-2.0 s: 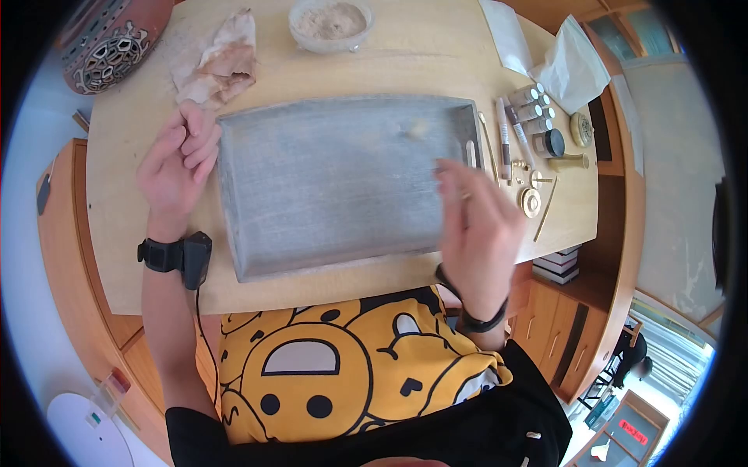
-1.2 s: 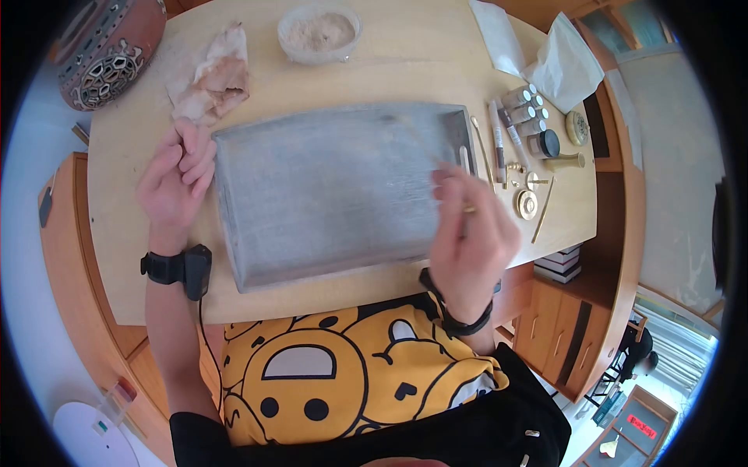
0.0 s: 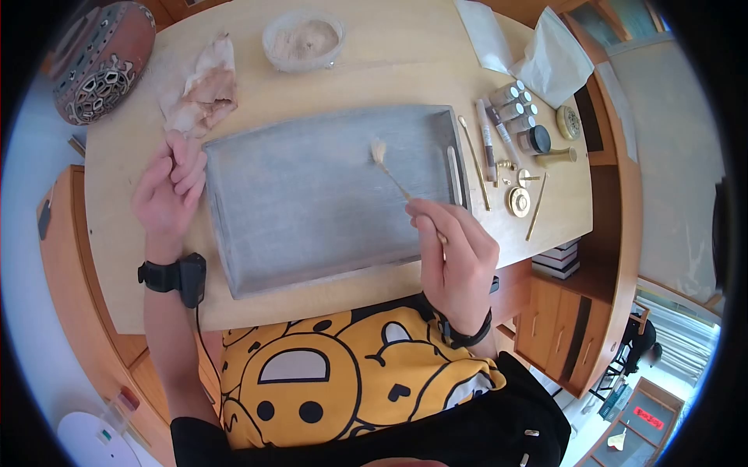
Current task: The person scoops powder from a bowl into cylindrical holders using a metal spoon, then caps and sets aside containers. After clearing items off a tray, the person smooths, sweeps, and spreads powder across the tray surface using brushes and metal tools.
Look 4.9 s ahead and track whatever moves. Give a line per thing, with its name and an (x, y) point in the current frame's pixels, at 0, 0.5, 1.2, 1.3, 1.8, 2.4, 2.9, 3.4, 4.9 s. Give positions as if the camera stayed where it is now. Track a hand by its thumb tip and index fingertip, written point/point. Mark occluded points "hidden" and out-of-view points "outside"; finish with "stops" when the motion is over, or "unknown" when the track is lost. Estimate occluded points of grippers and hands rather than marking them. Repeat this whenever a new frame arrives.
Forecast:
long-handled brass brush: (408, 196) (406, 195) (452, 199) (439, 214) (460, 226) (468, 248) (434, 230) (405, 133) (378, 119)
right hand: (435, 213)/(436, 198) (430, 211)/(430, 192) (458, 229)/(463, 214) (443, 238)/(445, 223) (463, 257)/(464, 249) (482, 252)/(479, 248) (440, 225)/(444, 231) (427, 98)/(418, 130) (371, 87)/(389, 97)

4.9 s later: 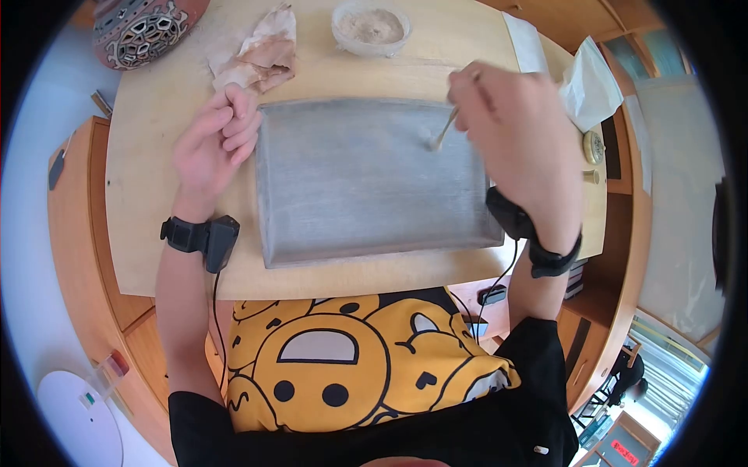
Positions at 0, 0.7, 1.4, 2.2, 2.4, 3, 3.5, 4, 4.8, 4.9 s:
long-handled brass brush: (455, 112) (374, 80) (335, 93) (309, 119) (386, 114) (287, 139) (326, 133) (359, 142) (316, 85) (319, 119)
right hand: (457, 82)/(464, 95) (383, 50)/(393, 73) (334, 77)/(349, 84) (339, 103)/(345, 105) (393, 103)/(390, 103) (289, 144)/(297, 138) (339, 139)/(340, 137) (357, 102)/(370, 127) (306, 31)/(325, 67) (312, 64)/(340, 86)

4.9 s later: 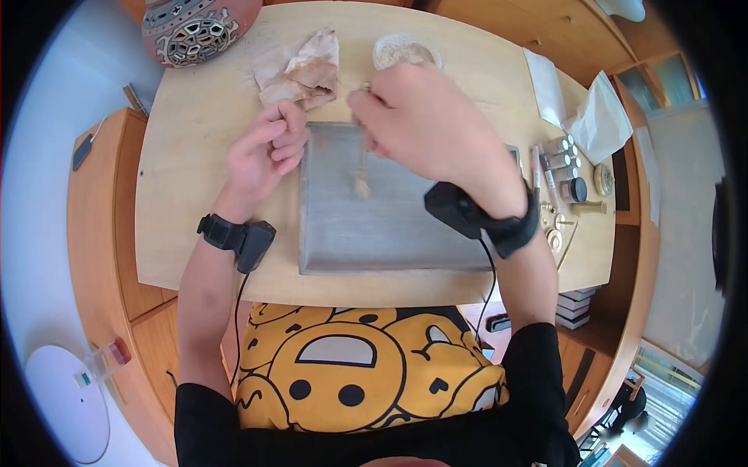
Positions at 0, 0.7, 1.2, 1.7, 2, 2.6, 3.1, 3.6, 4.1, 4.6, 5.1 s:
long-handled brass brush: (363, 142) (395, 111) (411, 106) (449, 125) (427, 118) (415, 175) (368, 171) (426, 191) (433, 186) stops
left hand: (279, 120)/(288, 132) (255, 114)/(263, 121) (282, 158)/(281, 154) (276, 188)/(272, 177) (322, 195)/(314, 181) (341, 203)/(330, 190) (348, 198)/(337, 188) (345, 197)/(338, 190) (339, 194)/(330, 187) (336, 193)/(330, 188) (331, 194)/(327, 187)
right hand: (363, 94)/(382, 115) (404, 81)/(413, 115) (421, 89)/(440, 117) (444, 91)/(460, 103) (443, 105)/(444, 120) (411, 167)/(416, 165) (371, 184)/(373, 173) (427, 208)/(434, 195) (441, 229)/(444, 216) (536, 227)/(539, 219) (535, 220)/(540, 213)

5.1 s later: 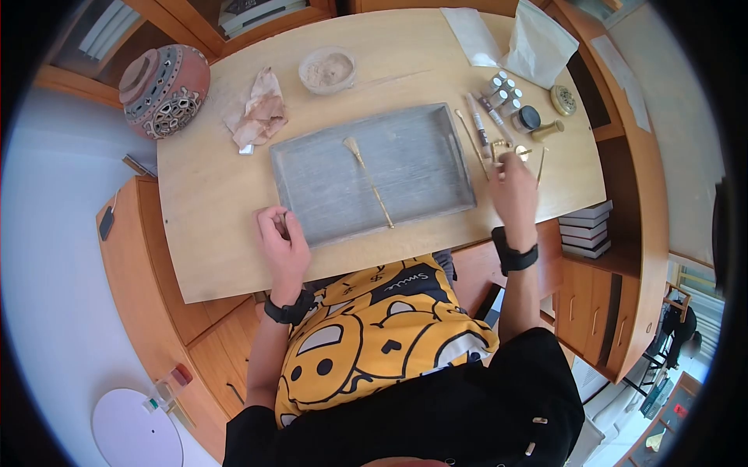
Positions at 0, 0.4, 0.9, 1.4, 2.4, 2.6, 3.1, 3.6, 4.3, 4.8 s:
slender brass spatula spoon: (540, 172) (541, 172) (550, 182) (452, 163) (309, 139) (309, 136) (309, 136) (308, 138) (314, 123) (358, 58)
right hand: (496, 172)/(499, 163) (542, 188)/(549, 181) (546, 193)/(552, 186) (459, 173)/(455, 171) (325, 139)/(328, 139) (322, 135)/(324, 136) (313, 139)/(322, 135) (314, 142)/(323, 136) (330, 126)/(339, 123) (368, 61)/(376, 63)

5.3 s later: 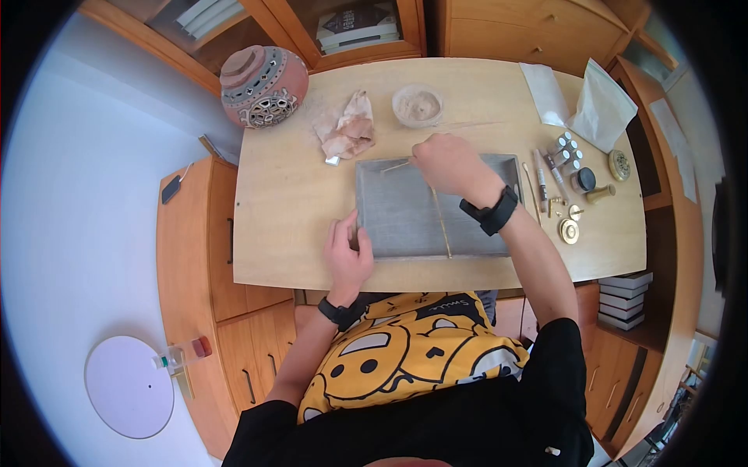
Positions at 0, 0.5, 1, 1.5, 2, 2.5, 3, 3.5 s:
slender brass spatula spoon: (410, 162) (395, 161) (395, 160) (439, 110) (400, 166) (401, 155) (443, 113) (484, 202)
right hand: (418, 161)/(428, 162) (401, 163)/(408, 164) (402, 162)/(409, 163) (437, 114)/(447, 120) (402, 170)/(410, 172) (407, 154)/(412, 156) (444, 117)/(452, 122) (488, 211)/(496, 215)

